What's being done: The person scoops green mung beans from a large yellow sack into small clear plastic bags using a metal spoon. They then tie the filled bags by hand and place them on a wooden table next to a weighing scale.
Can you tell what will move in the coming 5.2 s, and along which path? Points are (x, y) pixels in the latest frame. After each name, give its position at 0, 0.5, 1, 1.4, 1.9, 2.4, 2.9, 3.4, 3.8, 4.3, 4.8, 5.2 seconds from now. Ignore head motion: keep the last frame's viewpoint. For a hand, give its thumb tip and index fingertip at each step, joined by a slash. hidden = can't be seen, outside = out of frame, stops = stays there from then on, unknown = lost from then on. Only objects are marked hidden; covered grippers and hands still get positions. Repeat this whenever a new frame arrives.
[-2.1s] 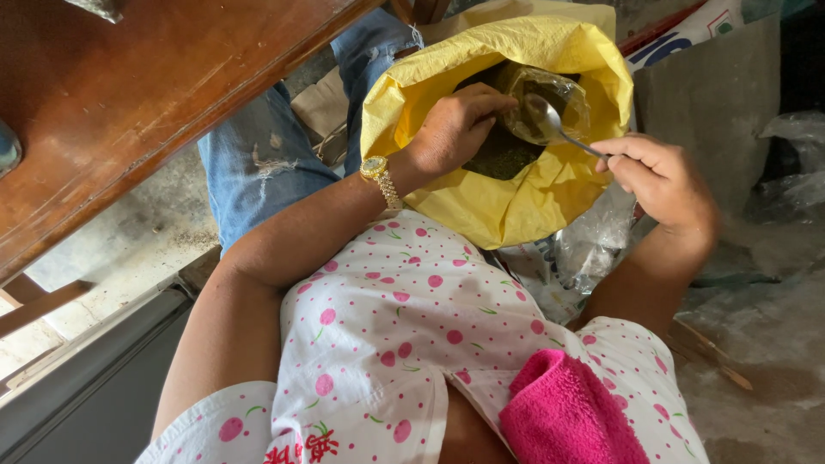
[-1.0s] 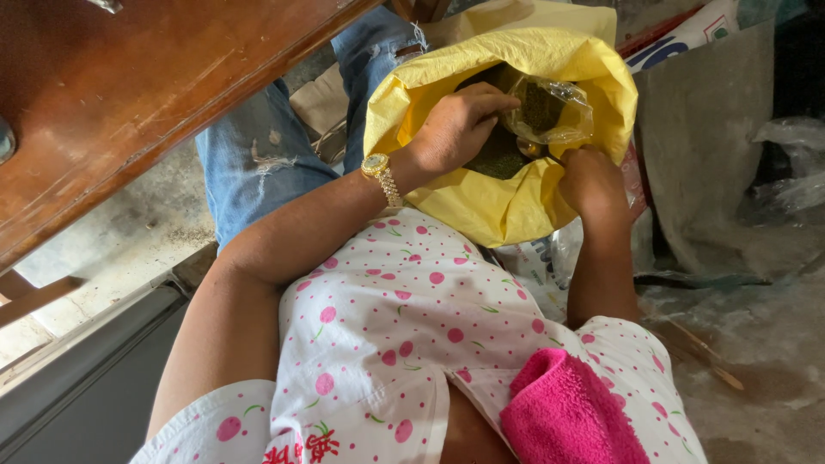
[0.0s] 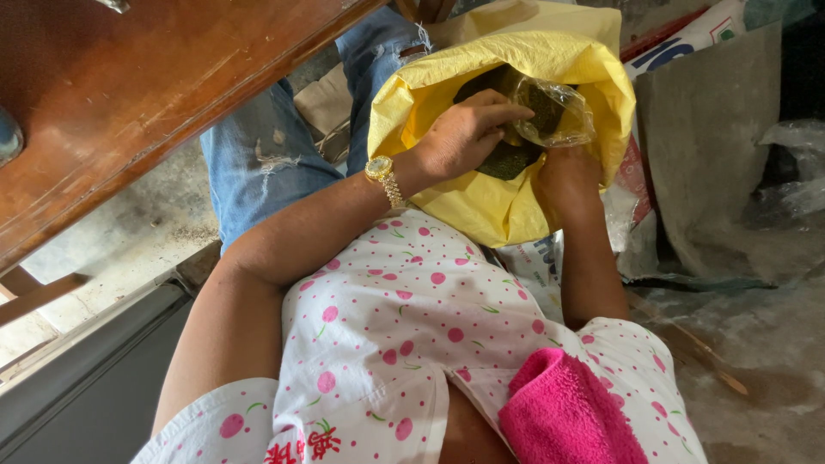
metal spoon: hidden hidden hidden (517, 156) (531, 159) (553, 163) (555, 154) (536, 152) (531, 151) (516, 153) hidden hidden
partly filled clear plastic bag: (552, 112) (551, 112) (549, 111) (550, 110) (550, 110) (549, 111) (549, 111) (543, 106) (541, 106) (540, 106) (534, 106) (533, 108)
left hand: (491, 132)/(530, 112) (502, 134)/(526, 112) (504, 132)/(527, 114) (502, 130)/(523, 114) (497, 129)/(522, 112) (494, 128)/(521, 112) (492, 126)/(522, 108) (500, 129)/(520, 114) (494, 138)/(523, 111) (496, 139)/(515, 115) stops
right hand: (543, 159)/(548, 122) (547, 152)/(547, 138) (530, 157)/(532, 139) (523, 176)/(513, 151) (568, 179)/(551, 157) (608, 181)/(584, 160) (610, 173)/(597, 161) (566, 169)/(549, 160) (554, 163)/(537, 153) (513, 157)/(509, 144) (509, 168)/(506, 157) (517, 178)/(516, 167)

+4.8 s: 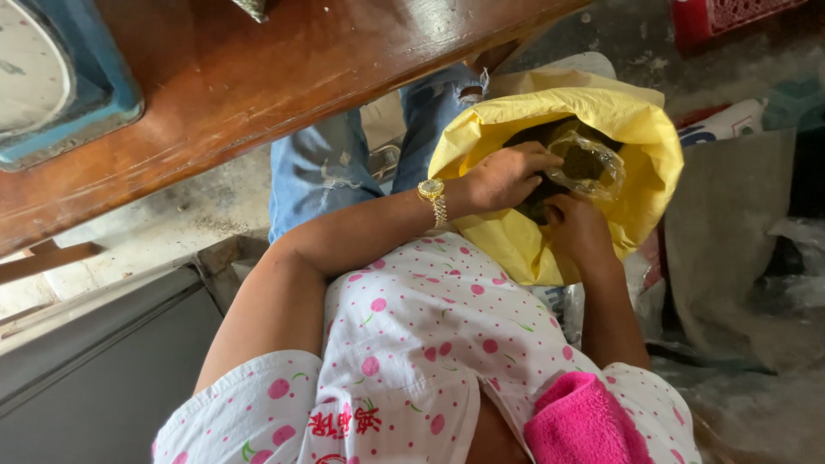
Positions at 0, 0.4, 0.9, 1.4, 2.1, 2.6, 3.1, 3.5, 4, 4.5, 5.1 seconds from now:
metal spoon: hidden hidden hidden (574, 207) (562, 202) (590, 205) (594, 218) (661, 187) (678, 178) (612, 221) (575, 221)
partly filled clear plastic bag: (585, 162) (583, 165) (579, 169) (572, 166) (571, 166) (587, 150) (591, 152) (590, 157) (604, 152) (588, 159) (573, 155)
left hand: (541, 181)/(562, 163) (540, 183)/(562, 165) (537, 180)/(561, 167) (517, 178)/(566, 138) (524, 187)/(571, 159) (574, 154)/(580, 159) (598, 152)/(584, 150) (583, 158)/(611, 128) (600, 175)/(616, 127) (558, 171)/(596, 142) (502, 179)/(487, 178)
right hand: (549, 214)/(546, 203) (555, 223)/(554, 214) (562, 223)/(565, 216) (596, 222)/(595, 217) (584, 222)/(577, 219) (619, 229)/(604, 212) (632, 240)/(617, 232) (696, 230)/(677, 201) (737, 227)/(711, 194) (634, 253)/(629, 239) (599, 236)/(587, 223)

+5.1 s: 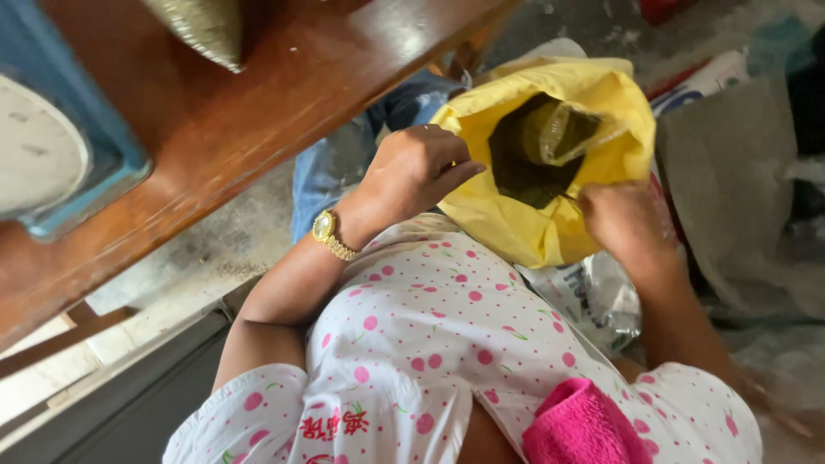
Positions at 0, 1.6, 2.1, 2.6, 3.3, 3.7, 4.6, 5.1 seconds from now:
metal spoon: (567, 197) (465, 187) (465, 187) (465, 187) (465, 187) (465, 187) hidden hidden
clear bag full of mung beans: (200, 21) outside outside outside outside outside outside outside
left hand: (478, 165)/(464, 167) outside outside outside outside outside outside outside

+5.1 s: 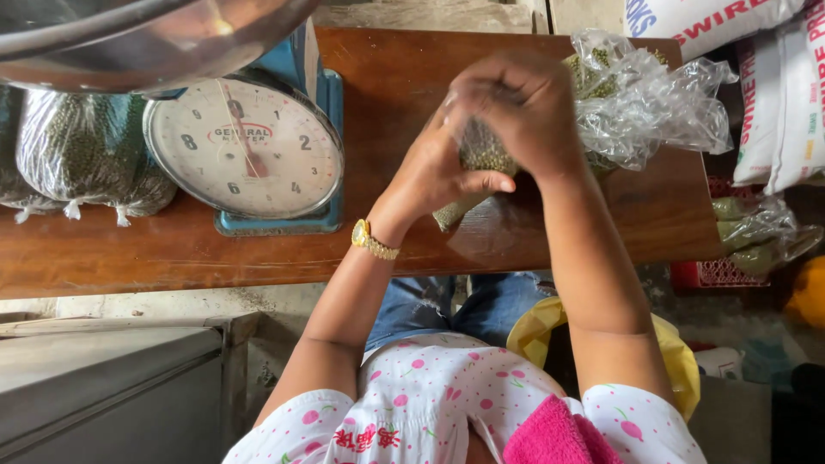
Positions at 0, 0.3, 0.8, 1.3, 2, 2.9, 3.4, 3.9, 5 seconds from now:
clear bag full of mung beans: (474, 161) (478, 171) (479, 176) (475, 181) (480, 174) (481, 182) (476, 179) stops
left hand: (515, 188)/(484, 82) (531, 153)/(535, 123) (565, 123)/(519, 118) (520, 188)/(530, 109) (524, 155)/(523, 142) (506, 134)/(504, 142) (491, 140)/(505, 150) (489, 147)/(519, 137) (500, 187)/(525, 61)
right hand: (457, 89)/(454, 101) (489, 79)/(485, 81) (475, 147)/(492, 138) (480, 87)/(477, 87) (509, 71)/(503, 73) (493, 156)/(492, 88) (478, 120)/(449, 116) (540, 152)/(523, 64) (486, 102)/(482, 101)

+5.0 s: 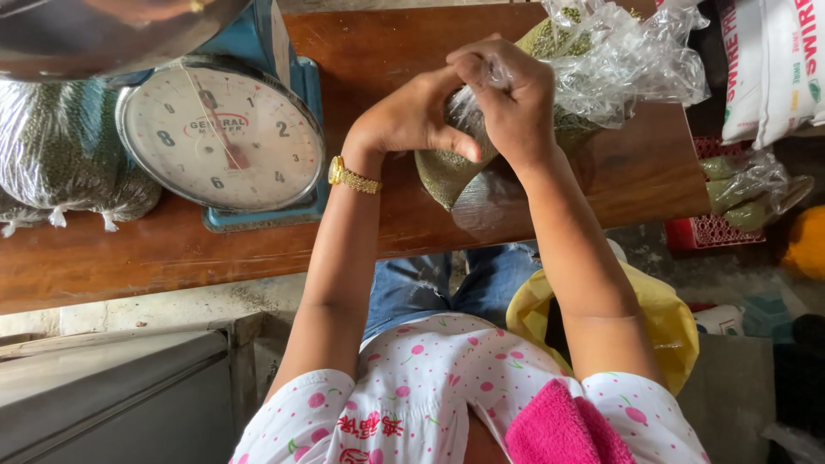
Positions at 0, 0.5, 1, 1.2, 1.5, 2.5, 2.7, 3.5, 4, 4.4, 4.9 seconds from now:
clear bag full of mung beans: (454, 152) (449, 154) (452, 150) (449, 151) (454, 149) (462, 146) (464, 146) (464, 138) (460, 146) stops
left hand: (479, 151)/(493, 20) (502, 142)/(501, 97) (498, 122)/(478, 115) (492, 122)/(494, 114) (498, 124)/(487, 118) (509, 116)/(490, 114) (505, 119)/(490, 108) (515, 105)/(503, 105) (504, 120)/(492, 118) (498, 118)/(480, 117) (518, 124)/(502, 113)
right hand: (456, 64)/(452, 65) (414, 69)/(410, 63) (471, 58)/(463, 39) (491, 133)/(473, 68) (457, 102)/(456, 86) (476, 105)/(481, 57) (481, 80)/(481, 80) (506, 58)/(530, 29) (462, 92)/(482, 83) (477, 113)/(478, 51) (478, 85)/(497, 79)

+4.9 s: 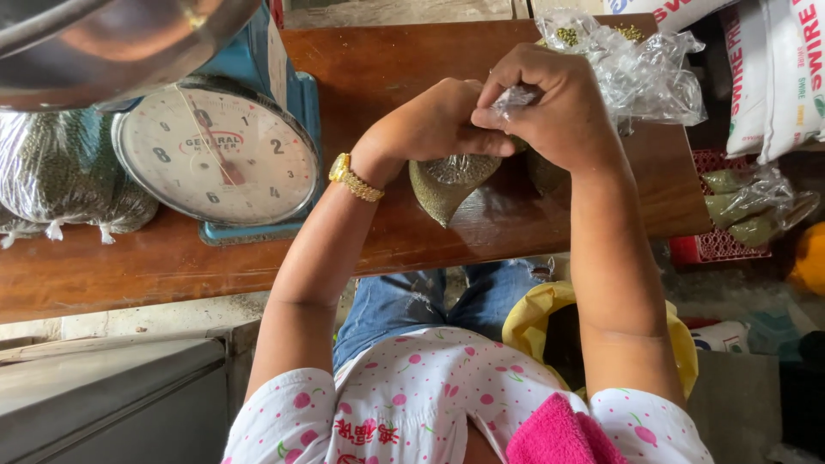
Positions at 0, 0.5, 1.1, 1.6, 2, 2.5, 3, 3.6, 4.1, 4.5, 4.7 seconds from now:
left hand: (512, 147)/(496, 135) (498, 142)/(505, 127) (500, 129)/(493, 124) (505, 128)/(501, 121) (491, 120)/(500, 119) (496, 126)/(492, 121) (496, 121)/(497, 105) (500, 163)/(508, 99) (501, 140)/(489, 143) (494, 139)/(500, 130) (494, 139)/(498, 126)
right hand: (472, 110)/(489, 105) (506, 132)/(531, 120) (487, 147)/(508, 152) (510, 99)/(519, 117) (490, 119)/(495, 88) (516, 124)/(534, 115) (533, 117)/(533, 56) (473, 111)/(483, 97) (470, 113)/(477, 122) (487, 125)/(500, 123) (493, 125)/(506, 126)

